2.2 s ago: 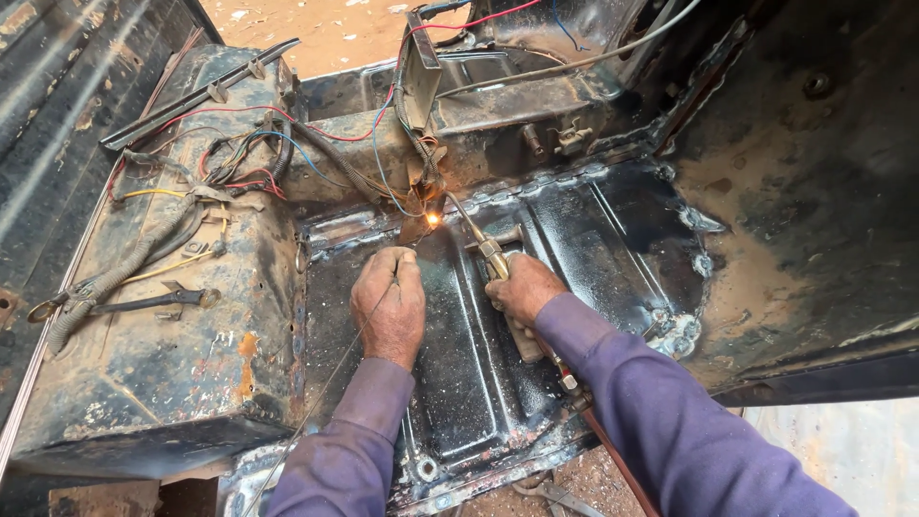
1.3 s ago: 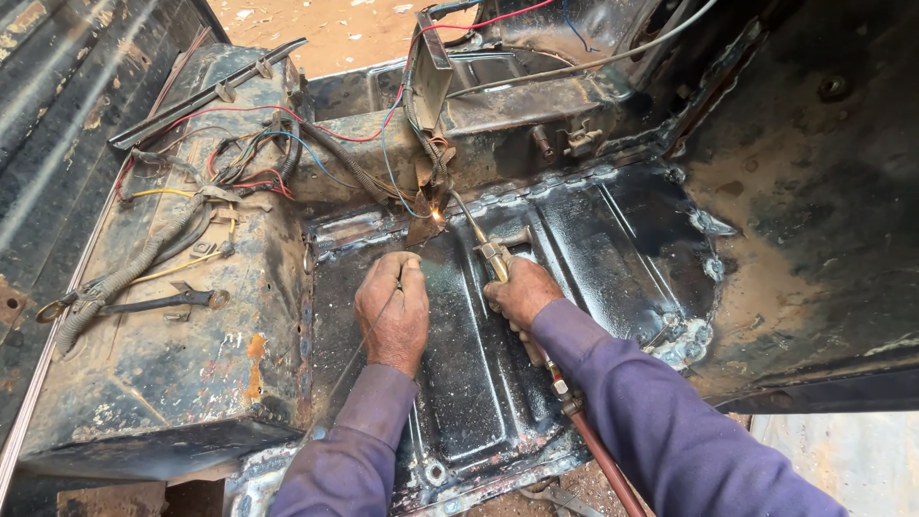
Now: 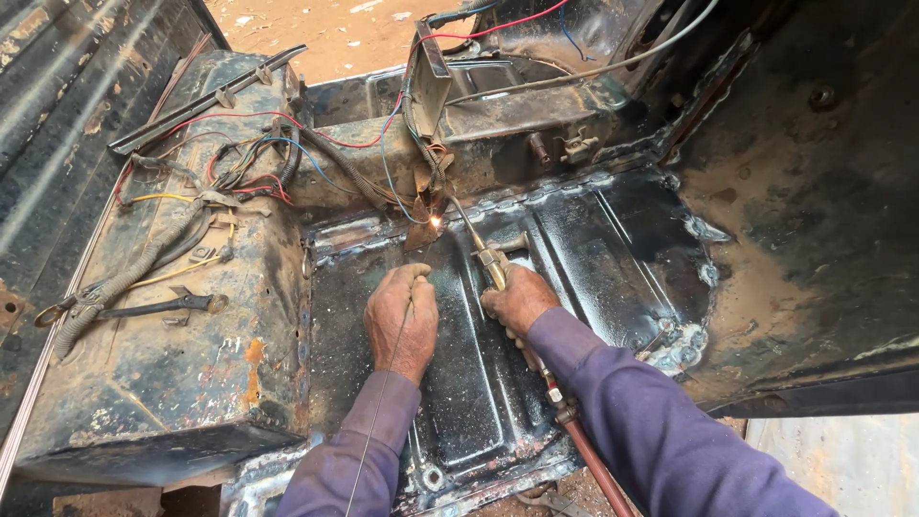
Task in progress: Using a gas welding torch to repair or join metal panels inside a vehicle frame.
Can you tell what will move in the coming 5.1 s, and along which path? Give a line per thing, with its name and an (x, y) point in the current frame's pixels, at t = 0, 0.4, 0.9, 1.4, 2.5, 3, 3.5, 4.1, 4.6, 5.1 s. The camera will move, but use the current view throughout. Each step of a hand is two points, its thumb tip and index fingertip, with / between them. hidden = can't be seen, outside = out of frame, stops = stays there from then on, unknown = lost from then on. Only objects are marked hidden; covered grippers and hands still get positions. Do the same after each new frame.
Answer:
gas welding torch: (494, 269) (497, 272) (497, 276) (495, 274) (494, 276) (492, 280) (488, 274) (496, 294) (485, 291) (419, 369)
thin filler rod: (393, 352) (399, 356) (402, 357) (395, 350) (318, 353) (281, 403) (297, 409) (371, 398) (354, 399) (331, 419)
left hand: (418, 282)/(424, 269) (419, 280)/(426, 267) (420, 279)/(427, 268) (422, 286)/(429, 279) (387, 260)/(402, 251) (382, 302)/(401, 300) (385, 310)/(400, 303) (427, 314)/(442, 316) (408, 316)/(418, 313) (429, 335)/(429, 349)
right hand: (483, 299)/(501, 260) (485, 302)/(500, 289) (486, 308)/(505, 306) (484, 304)/(499, 298) (485, 305)/(497, 302) (482, 309)/(496, 305) (476, 305)/(495, 274) (486, 324)/(498, 336) (469, 324)/(481, 330) (464, 360)/(484, 353)

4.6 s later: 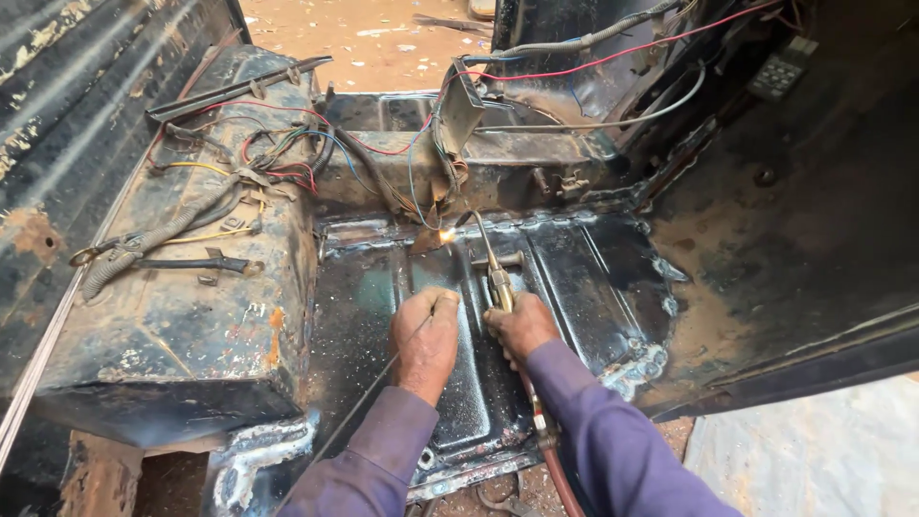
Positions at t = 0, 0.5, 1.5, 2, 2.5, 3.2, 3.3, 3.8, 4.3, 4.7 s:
gas welding torch: (503, 289) (460, 338) (387, 330) (392, 330) (406, 333) (509, 298) (510, 280) (509, 262) stops
thin filler rod: (391, 363) (378, 374) (351, 369) (359, 372) (370, 379) (417, 314) (416, 308) (443, 320) (463, 327) (467, 327)
wooden-handled hammer: (505, 276) (505, 276) (458, 227) (464, 232) (505, 278) stops
left hand: (450, 294)/(453, 296) (473, 309)/(469, 322) (399, 305)/(394, 317) (405, 309)/(398, 318) (415, 307)/(408, 320) (444, 271)/(449, 286) (439, 267)/(444, 289) (455, 274)/(452, 266) (465, 257)/(461, 245) (472, 260)/(469, 253)
right hand: (486, 315)/(495, 323) (487, 342)/(499, 341) (443, 243)/(450, 244) (447, 244)/(458, 247) (478, 270)/(505, 271) (497, 310)/(503, 319) (499, 294)/(506, 305) (500, 281)/(510, 291) (502, 276)/(515, 290) (505, 276)/(515, 289)

